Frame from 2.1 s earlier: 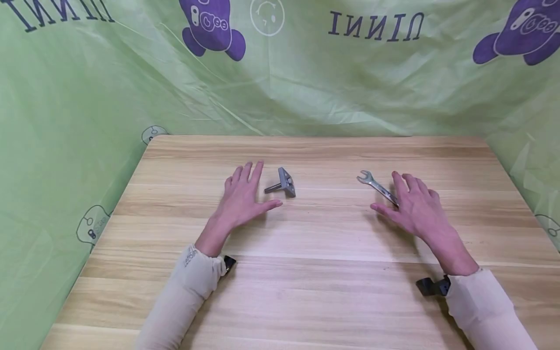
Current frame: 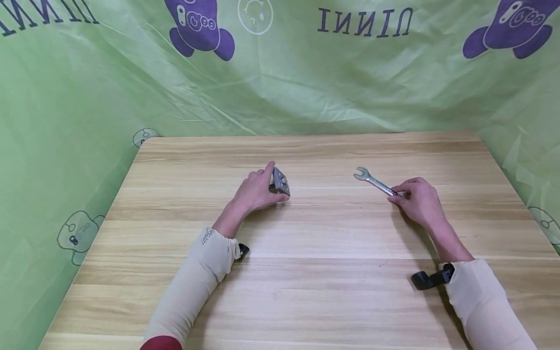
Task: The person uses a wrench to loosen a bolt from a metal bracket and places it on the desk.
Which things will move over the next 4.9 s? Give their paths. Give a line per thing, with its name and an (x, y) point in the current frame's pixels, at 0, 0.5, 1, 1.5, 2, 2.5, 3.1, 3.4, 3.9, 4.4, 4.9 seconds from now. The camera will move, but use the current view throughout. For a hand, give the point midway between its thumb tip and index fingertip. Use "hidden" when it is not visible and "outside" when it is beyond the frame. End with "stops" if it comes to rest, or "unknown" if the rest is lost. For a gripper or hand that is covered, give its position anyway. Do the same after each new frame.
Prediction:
silver combination wrench: (396, 195) (397, 195) (397, 195) (399, 194) (390, 188) (373, 177) (356, 174) (346, 174) (335, 176) (333, 179) (335, 182)
square metal bracket with holes: (280, 182) (280, 181) (280, 181) (280, 180) (281, 181) (282, 182) (282, 173) (281, 169) (278, 167) (280, 169) (285, 179)
silver hex bolt: (283, 180) (284, 180) (284, 180) (283, 180) (284, 180) (284, 181) (284, 171) (284, 166) (280, 164) (284, 166) (287, 176)
left hand: (281, 179) (281, 178) (282, 177) (283, 177) (286, 181) (286, 186) (287, 175) (287, 169) (285, 168) (288, 171) (292, 182)
right hand: (394, 195) (394, 196) (393, 194) (393, 192) (381, 185) (362, 175) (340, 172) (331, 172) (320, 178) (318, 180) (317, 184)

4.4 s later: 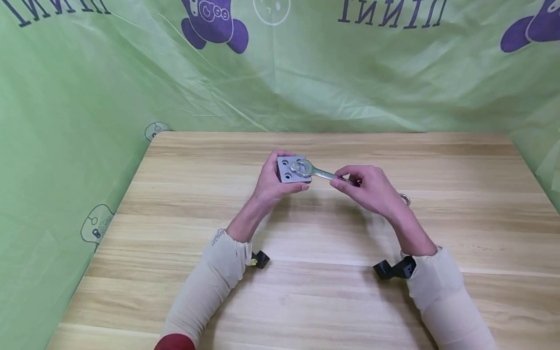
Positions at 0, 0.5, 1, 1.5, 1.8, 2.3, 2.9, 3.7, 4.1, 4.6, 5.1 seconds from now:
silver combination wrench: (350, 182) (352, 185) (355, 194) (352, 206) (362, 191) (356, 180) (350, 184) (356, 203) (357, 204) (363, 182) (346, 185)
square metal bracket with holes: (293, 169) (298, 180) (306, 206) (313, 236) (306, 215) (299, 177) (301, 178) (313, 228) (311, 234) (302, 179) (297, 175)
silver hex bolt: (297, 166) (300, 178) (307, 203) (314, 233) (307, 212) (300, 174) (303, 175) (315, 225) (312, 232) (303, 176) (299, 171)
left hand: (301, 171) (305, 184) (308, 215) (313, 244) (305, 225) (306, 181) (307, 181) (312, 236) (309, 242) (309, 185) (306, 175)
right hand: (333, 183) (332, 186) (339, 203) (342, 219) (351, 202) (342, 184) (332, 187) (343, 215) (345, 217) (347, 186) (327, 188)

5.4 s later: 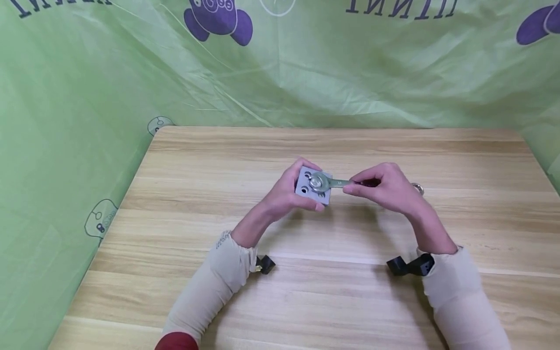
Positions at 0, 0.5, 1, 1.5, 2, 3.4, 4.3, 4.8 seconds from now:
silver combination wrench: (364, 185) (374, 201) (363, 212) (377, 193) (356, 184) (363, 209) (404, 175) (435, 183)
square metal bracket with holes: (313, 186) (328, 230) (323, 248) (315, 208) (304, 172) (322, 242) (297, 195) (295, 191)
silver hex bolt: (316, 182) (330, 228) (324, 247) (317, 206) (308, 169) (324, 240) (298, 192) (296, 188)
left hand: (321, 190) (329, 239) (324, 257) (318, 216) (312, 174) (322, 252) (300, 204) (298, 200)
right hand: (346, 189) (357, 217) (351, 230) (363, 199) (341, 185) (352, 226) (390, 173) (419, 177)

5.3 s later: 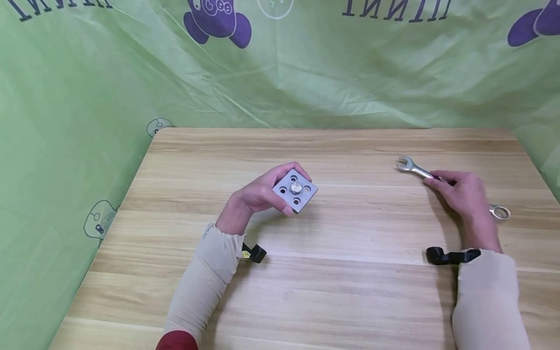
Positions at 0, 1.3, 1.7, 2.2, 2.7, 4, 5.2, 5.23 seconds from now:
square metal bracket with holes: (295, 191) (296, 190) (294, 187) (296, 176) (295, 171) (303, 172) stops
silver hex bolt: (297, 188) (297, 187) (295, 184) (297, 173) (297, 169) (307, 170) stops
left hand: (298, 198) (299, 198) (298, 194) (302, 181) (302, 174) (311, 174) stops
right hand: (431, 177) (439, 182) (437, 184) (410, 163) (343, 164) (306, 171) (310, 179) (310, 179)

